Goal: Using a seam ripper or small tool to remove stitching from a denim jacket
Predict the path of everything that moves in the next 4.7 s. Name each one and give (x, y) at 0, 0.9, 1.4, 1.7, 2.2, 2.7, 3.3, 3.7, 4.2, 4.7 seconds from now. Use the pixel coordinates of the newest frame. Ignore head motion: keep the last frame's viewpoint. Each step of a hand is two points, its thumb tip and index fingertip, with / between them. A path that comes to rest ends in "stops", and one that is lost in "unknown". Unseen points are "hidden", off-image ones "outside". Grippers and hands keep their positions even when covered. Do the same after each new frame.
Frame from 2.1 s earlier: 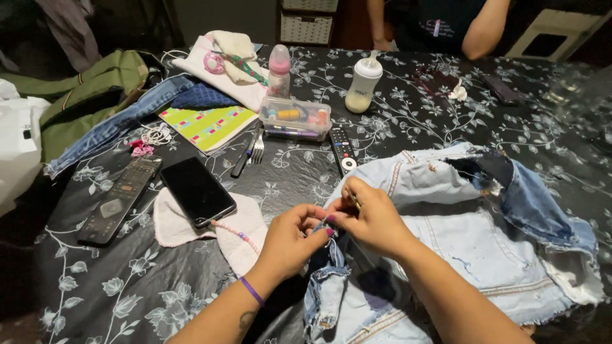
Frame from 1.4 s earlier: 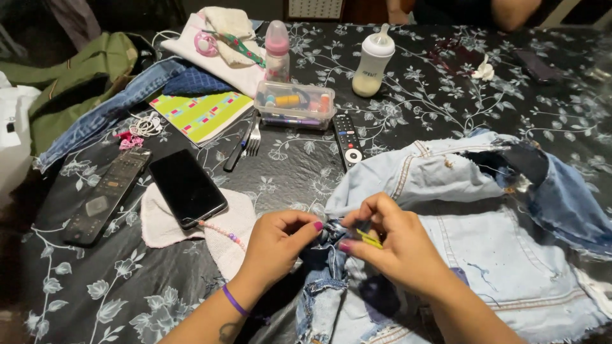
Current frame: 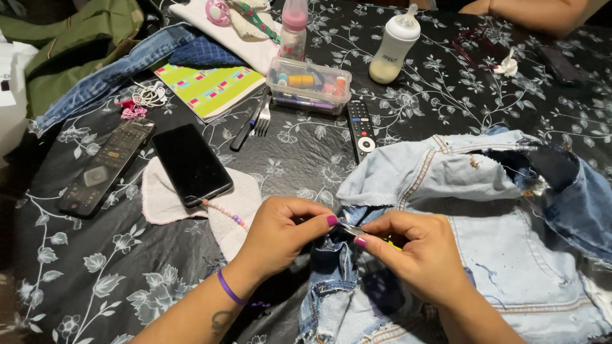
right hand: (358, 240)/(365, 237) (355, 243)/(363, 238) (357, 240)/(366, 235) (356, 240)/(366, 239) (354, 241)/(364, 238) (359, 243)/(369, 236) (359, 243)/(369, 238) (363, 245)/(371, 238) (359, 253)/(367, 241) (362, 248)/(371, 237)

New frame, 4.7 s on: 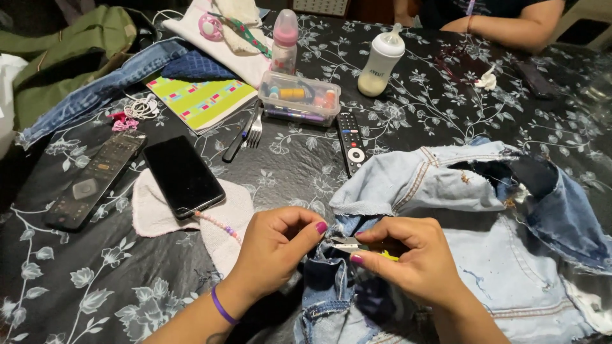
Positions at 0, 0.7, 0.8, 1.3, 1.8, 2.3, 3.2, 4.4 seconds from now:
yellow thread snips: (365, 249) (364, 250) (364, 250) (363, 250) (365, 252) (371, 261) (379, 256) (359, 246)
left hand: (324, 226)/(326, 233) (324, 225)/(327, 233) (324, 226)/(327, 233) (324, 225)/(327, 234) (324, 225)/(327, 232) (338, 248)/(331, 238) (324, 241)/(331, 239) (327, 243)/(326, 247)
right hand: (353, 256)/(361, 245) (352, 258)/(358, 245) (351, 257)/(359, 245) (352, 258)/(360, 245) (355, 264)/(359, 249) (340, 239)/(376, 257) (346, 236)/(382, 251) (349, 260)/(371, 245)

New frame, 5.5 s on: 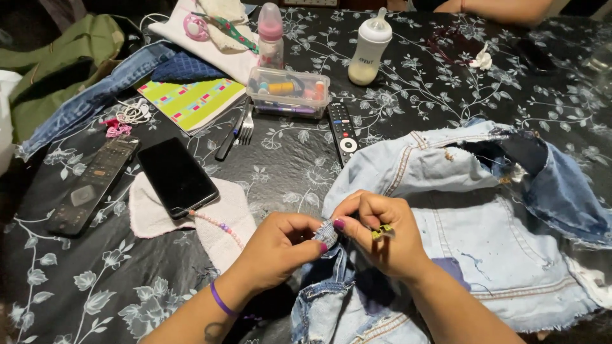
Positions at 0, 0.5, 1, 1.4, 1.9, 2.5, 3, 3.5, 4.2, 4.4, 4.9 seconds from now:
yellow thread snips: (381, 232) (366, 279) (378, 270) (368, 279) (358, 283) (369, 274) (371, 263) (367, 264) (412, 240) (409, 245) (378, 252)
left hand: (326, 245)/(330, 244) (327, 242)/(328, 241) (327, 243)/(325, 242) (326, 240)/(325, 239) (328, 242)/(325, 238) (327, 243)/(325, 240) (325, 243)/(330, 237) (330, 263)/(325, 258) (313, 240)/(335, 211) (297, 231)/(314, 200) (336, 244)/(328, 235)
right hand: (337, 221)/(376, 230) (334, 232)/(361, 247) (347, 222)/(379, 248) (335, 236)/(369, 253) (340, 238)/(364, 253) (351, 225)/(378, 251) (353, 216)/(378, 246) (347, 221)/(374, 249) (366, 211)/(405, 231) (362, 215)/(402, 235) (342, 217)/(374, 239)

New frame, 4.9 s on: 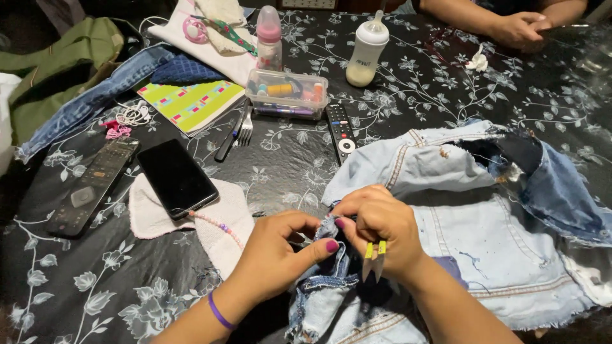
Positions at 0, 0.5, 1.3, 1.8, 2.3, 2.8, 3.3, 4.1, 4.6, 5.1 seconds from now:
yellow thread snips: (375, 250) (380, 262) (362, 267) (369, 257) (368, 258) (378, 240) (379, 231) (379, 241) (375, 242) (369, 236)
left hand: (334, 244)/(326, 234) (319, 236)/(323, 228) (321, 236)/(325, 235) (319, 234)/(324, 231) (322, 252)/(333, 241) (313, 245)/(313, 250) (268, 234)/(272, 237) (321, 231)/(324, 236) (321, 229)/(323, 230) (301, 216)/(303, 213)
right hand: (340, 217)/(371, 238) (341, 223)/(376, 246) (340, 222)/(367, 244) (352, 208)/(372, 243) (348, 214)/(371, 244) (344, 221)/(373, 234) (348, 214)/(382, 227) (342, 219)/(380, 233) (333, 225)/(377, 235) (341, 213)/(376, 229)

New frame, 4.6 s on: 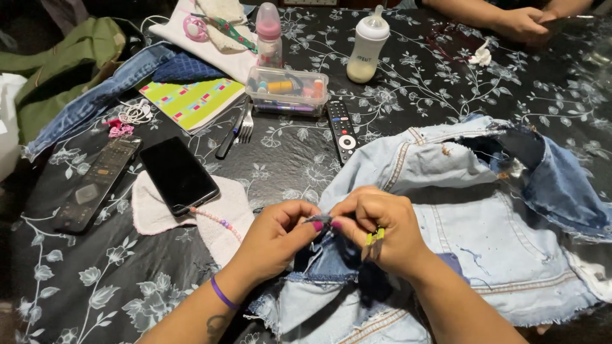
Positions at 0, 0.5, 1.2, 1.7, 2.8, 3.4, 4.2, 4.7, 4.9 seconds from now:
light blue denim jacket: (437, 227) (440, 231) (441, 231) (440, 226) (440, 224) (451, 226) stops
yellow thread snips: (375, 237) (369, 231) (375, 232) (382, 214) (332, 230) (327, 222) (337, 217) (336, 215) (338, 210)
left hand: (321, 224)/(323, 225) (301, 211)/(303, 209) (283, 201)/(287, 194) (311, 215)/(287, 219) (300, 206)/(298, 194) (308, 213)/(313, 204) (311, 216)/(314, 213) (307, 211)/(311, 211) (300, 203)/(303, 208)
right hand: (333, 220)/(376, 230) (341, 208)/(376, 224) (345, 217)/(380, 229) (346, 204)/(373, 213) (337, 215)/(324, 235) (334, 212)/(325, 231) (342, 226)/(331, 223) (340, 222)/(337, 216) (344, 217)/(339, 211)

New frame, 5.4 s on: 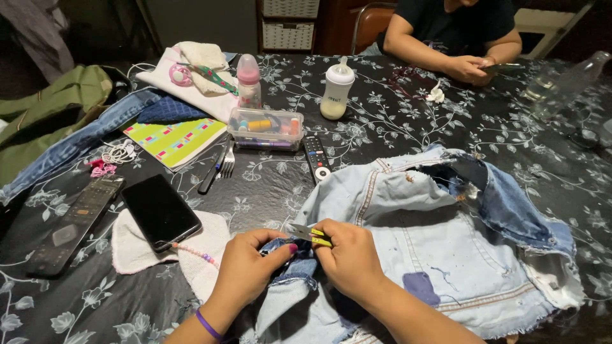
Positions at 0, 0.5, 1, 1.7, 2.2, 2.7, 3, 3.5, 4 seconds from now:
light blue denim jacket: (418, 250) (417, 249) (417, 249) (408, 244) (404, 242) (413, 242) (417, 245) (414, 243) (405, 241)
yellow thread snips: (315, 236) (317, 235) (319, 232) (309, 266) stops
left hand: (292, 248)/(290, 243) (295, 249)/(297, 246) (291, 243)/(288, 250) (289, 240)/(283, 251) (291, 243)/(290, 246) (292, 244)/(292, 241) (291, 244)/(291, 245) (294, 245)/(288, 260) (293, 243)/(293, 249)
right hand: (321, 242)/(313, 236) (321, 242)/(313, 237) (316, 241)/(314, 231) (311, 250)/(298, 273) (313, 252)/(298, 273) (315, 249)/(301, 271) (312, 250)/(300, 273) stops

